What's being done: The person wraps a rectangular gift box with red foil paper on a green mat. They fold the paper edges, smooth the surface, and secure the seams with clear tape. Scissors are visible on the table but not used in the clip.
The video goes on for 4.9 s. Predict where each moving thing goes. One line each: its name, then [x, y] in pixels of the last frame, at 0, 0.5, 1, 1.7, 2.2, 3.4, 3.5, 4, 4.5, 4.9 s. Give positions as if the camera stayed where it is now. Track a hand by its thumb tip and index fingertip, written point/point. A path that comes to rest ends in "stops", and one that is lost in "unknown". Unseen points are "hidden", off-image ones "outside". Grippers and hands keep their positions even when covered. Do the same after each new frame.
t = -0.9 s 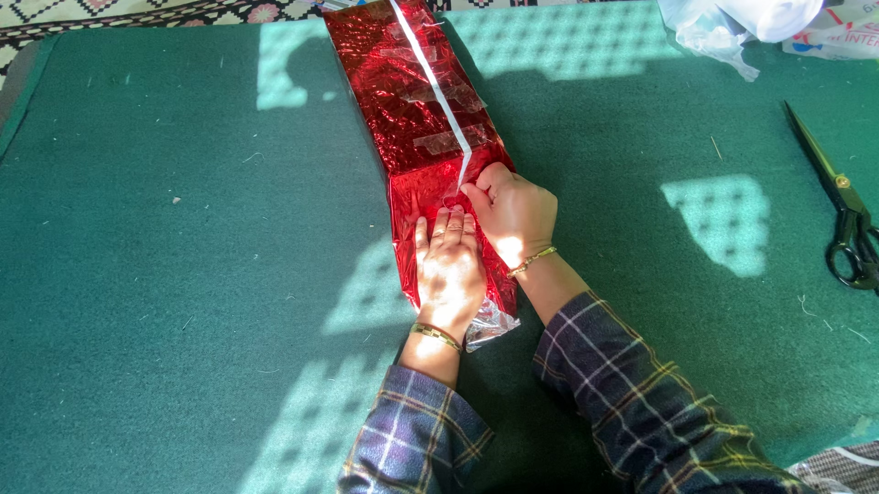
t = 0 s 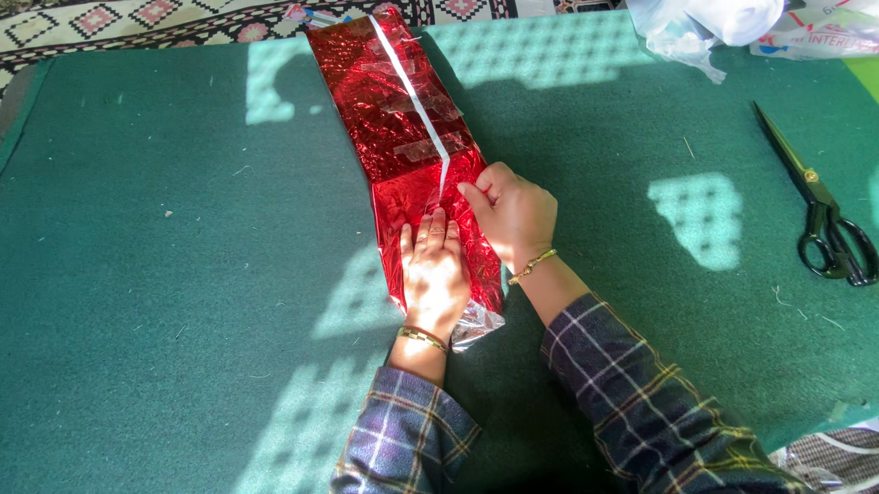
strip of clear tape: hidden hidden hidden hidden hidden hidden hidden [846, 414] outside [724, 339]
left hand: [456, 254]/[450, 220] [471, 247]/[462, 225] [478, 246]/[467, 224] [527, 256]/[527, 237] [673, 271]/[681, 254] [772, 364]/[786, 347] [765, 367]/[783, 348] [766, 363]/[777, 344] [753, 342]/[761, 322] [647, 293]/[652, 273]
right hand: [462, 184]/[484, 194] [458, 176]/[480, 189] [474, 188]/[495, 200] [557, 248]/[579, 261] [717, 283]/[729, 303] [842, 398]/[836, 379] [828, 397]/[821, 373] [863, 410]/[856, 402] outside [767, 338]/[767, 329]

